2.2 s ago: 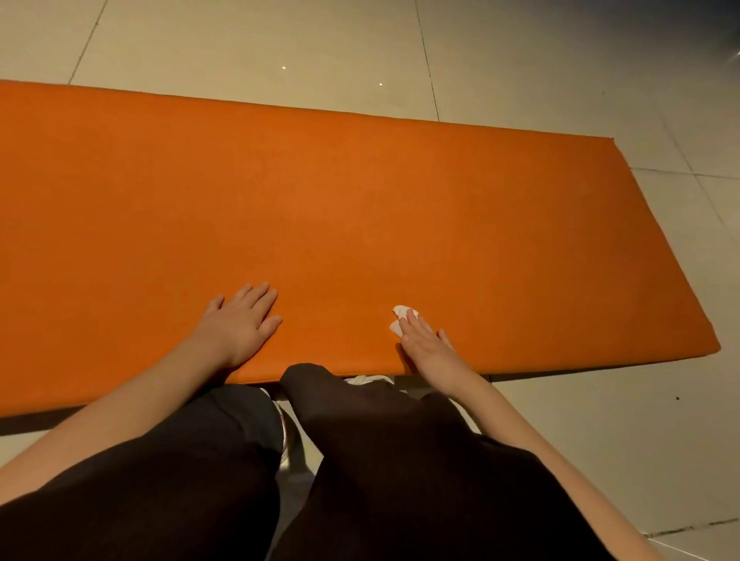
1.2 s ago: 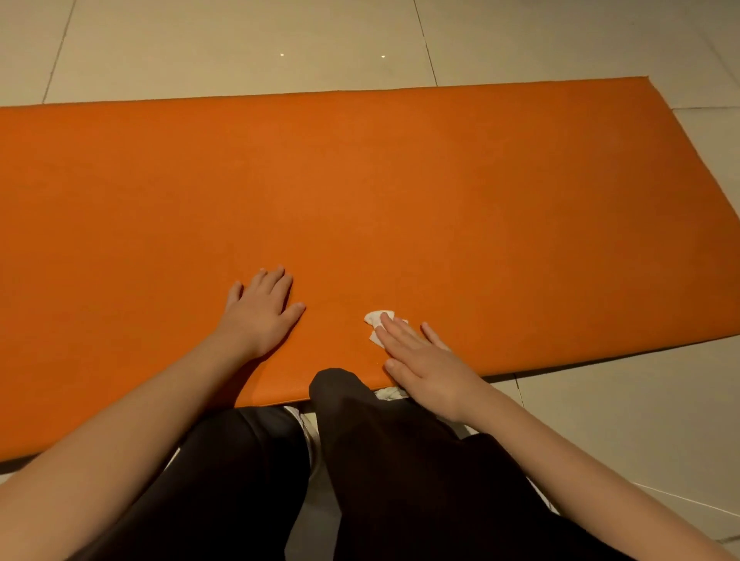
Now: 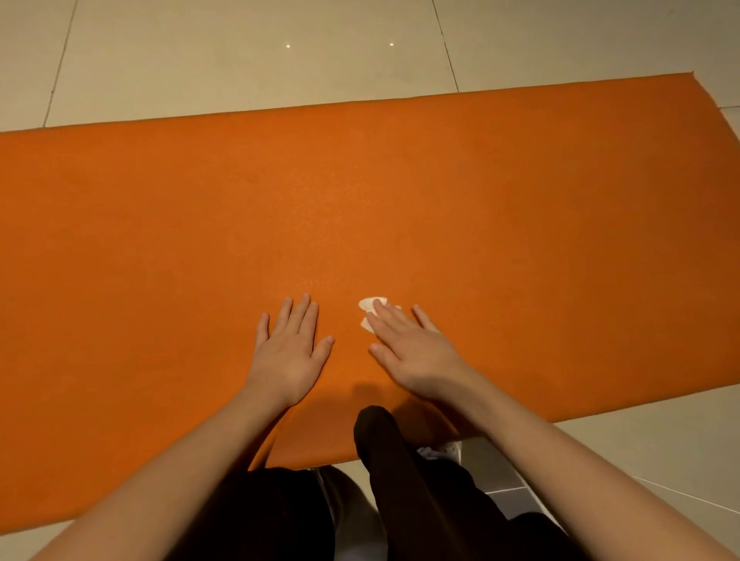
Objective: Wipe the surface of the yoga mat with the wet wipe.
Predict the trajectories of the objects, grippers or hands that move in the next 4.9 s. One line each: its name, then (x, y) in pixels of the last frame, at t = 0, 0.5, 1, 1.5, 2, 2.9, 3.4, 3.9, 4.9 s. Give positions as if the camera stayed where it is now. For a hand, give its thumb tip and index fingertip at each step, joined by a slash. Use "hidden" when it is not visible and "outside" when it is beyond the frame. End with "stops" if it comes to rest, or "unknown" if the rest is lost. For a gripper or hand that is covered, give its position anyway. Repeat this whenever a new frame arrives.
white wet wipe: (377, 312) (402, 268) (390, 255) (353, 261) (355, 244) (383, 197) (371, 185) (351, 188) (370, 128)
left hand: (329, 330)/(312, 295) (329, 306)/(312, 272) (330, 297)/(313, 260) (333, 293)/(315, 260) (330, 271)/(313, 236) (330, 271)/(316, 242) (325, 245)/(312, 213) (326, 238)/(312, 207) (329, 208)/(312, 166)
right hand: (371, 339)/(371, 301) (390, 292)/(398, 261) (367, 279)/(379, 252) (342, 289)/(346, 258) (357, 271)/(349, 242) (373, 220)/(379, 192) (351, 218)/(363, 185) (343, 223)/(347, 187) (350, 152)/(362, 126)

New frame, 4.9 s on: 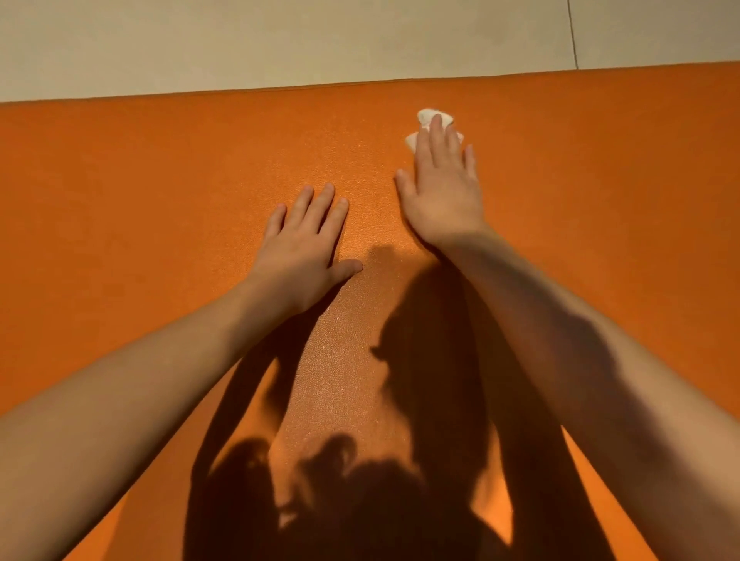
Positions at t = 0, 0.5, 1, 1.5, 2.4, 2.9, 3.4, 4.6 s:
white wet wipe: (434, 130) (382, 113) (467, 104) (431, 170) (458, 243) (496, 269) (490, 312) (497, 402)
left hand: (362, 258)/(341, 188) (361, 258)/(342, 188) (359, 256)/(345, 194) (378, 279)/(345, 204) (392, 323)/(359, 252) (394, 368)/(369, 297) (390, 393)/(375, 320) (406, 441)/(387, 369)
right hand: (399, 168)/(421, 123) (367, 157)/(376, 105) (437, 139)/(462, 98) (404, 217)/(427, 166) (446, 295)/(452, 247) (466, 309)/(487, 261) (454, 354)/(481, 301) (464, 447)/(486, 384)

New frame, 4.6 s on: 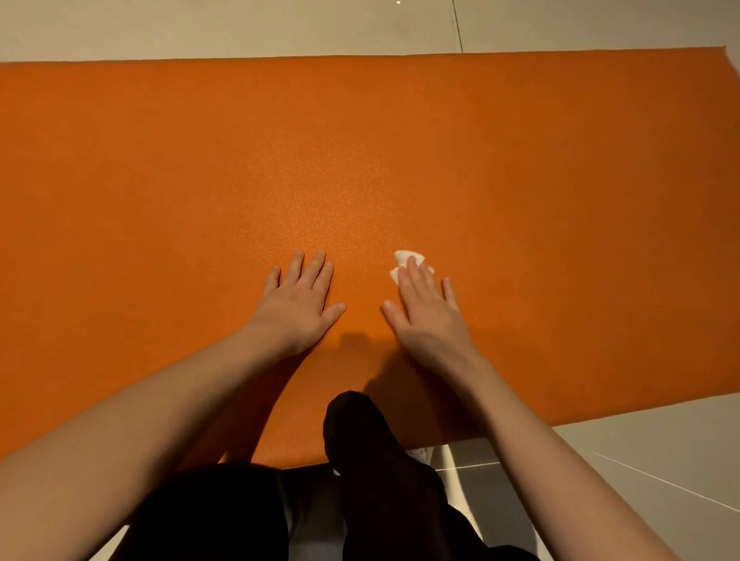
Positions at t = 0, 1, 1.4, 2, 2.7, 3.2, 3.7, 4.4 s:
white wet wipe: (409, 267) (452, 313) (456, 331) (445, 383) (484, 387) (498, 378) (492, 334) (470, 300)
left hand: (344, 300)/(329, 255) (372, 324)/(360, 276) (372, 324)/(360, 277) (406, 347)/(393, 294) (407, 347)/(395, 297) (402, 350)/(394, 301) (410, 324)/(399, 280) (419, 330)/(398, 282)
right hand: (386, 299)/(403, 260) (438, 339)/(447, 302) (446, 358)/(449, 317) (436, 431)/(430, 374) (465, 421)/(472, 372) (488, 407)/(488, 363) (485, 364)/(483, 323) (450, 331)/(460, 290)

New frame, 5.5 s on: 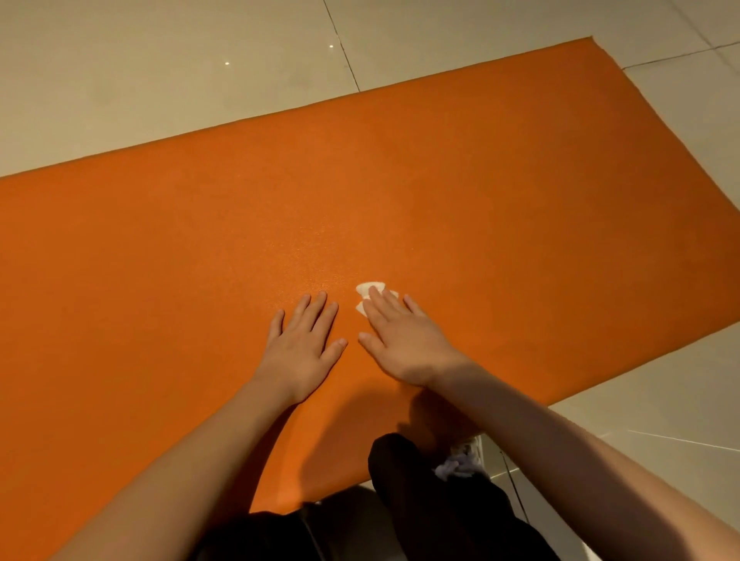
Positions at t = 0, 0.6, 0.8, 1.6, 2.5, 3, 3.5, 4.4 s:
white wet wipe: (373, 298) (399, 248) (366, 266) (350, 224) (352, 157) (339, 141) (320, 116) (366, 119)
left hand: (346, 339)/(335, 296) (329, 311)/(311, 275) (328, 312)/(311, 274) (318, 278)/(305, 248) (305, 239)/(288, 210) (310, 218)/(285, 175) (315, 220)/(296, 168) (339, 232)/(315, 175)
right hand: (363, 326)/(366, 289) (381, 277)/(394, 242) (361, 297)/(361, 260) (351, 255)/(346, 223) (346, 184)/(348, 158) (326, 170)/(333, 141) (313, 142)/(318, 113) (347, 150)/(361, 121)

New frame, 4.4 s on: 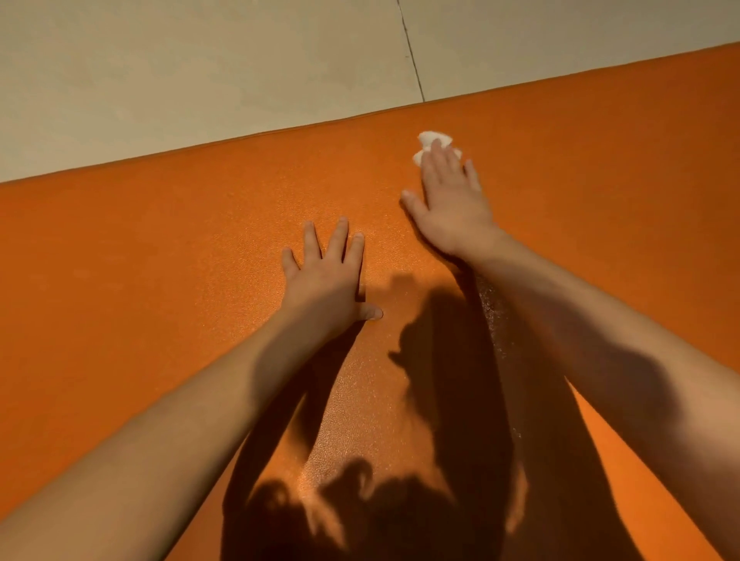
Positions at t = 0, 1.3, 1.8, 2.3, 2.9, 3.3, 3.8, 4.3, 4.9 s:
white wet wipe: (435, 149) (482, 245) (500, 286) (482, 369) (539, 390) (570, 446) (582, 527) outside (645, 499)
left hand: (382, 308)/(356, 224) (395, 348)/(376, 251) (413, 393)/(396, 303) (429, 410)/(404, 336) (442, 463)/(419, 387) (443, 486)/(425, 413) (459, 521)/(434, 441) outside/(433, 473) (492, 480)/(464, 409)
right hand: (404, 192)/(426, 148) (473, 291)/(478, 243) (466, 336)/(487, 285) (472, 438)/(467, 359) (523, 434)/(528, 375) (561, 488)/(556, 425) outside/(563, 504) outside/(595, 554) (653, 548)/(627, 474)

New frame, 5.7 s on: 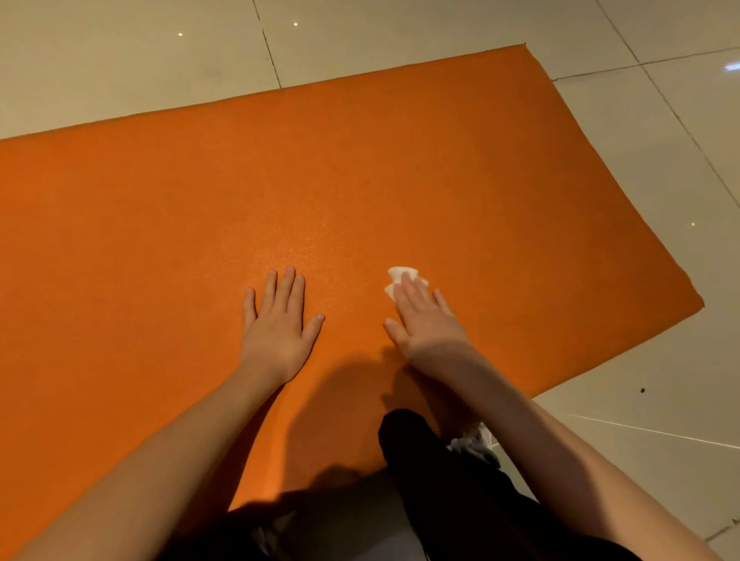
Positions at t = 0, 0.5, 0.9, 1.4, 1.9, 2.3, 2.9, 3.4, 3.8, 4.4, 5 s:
white wet wipe: (404, 283) (366, 284) (374, 251) (363, 251) (366, 230) (346, 220) (364, 173) (344, 167) (336, 151) (316, 142) (320, 89)
left hand: (321, 310)/(296, 270) (321, 310)/(296, 271) (321, 309)/(296, 269) (322, 305)/(299, 267) (317, 287)/(295, 257) (315, 291)/(295, 264) (309, 260)/(291, 233) (304, 234)/(285, 209) (291, 203)/(273, 171) (292, 205)/(275, 179) (293, 204)/(276, 180)
right hand: (388, 316)/(394, 277) (365, 324)/(359, 291) (361, 289)/(364, 255) (365, 282)/(355, 247) (363, 263)/(362, 237) (347, 253)/(344, 227) (354, 205)/(359, 176) (327, 198)/(336, 167) (324, 183)/(328, 152) (315, 172)/(312, 141) (299, 114)/(312, 89)

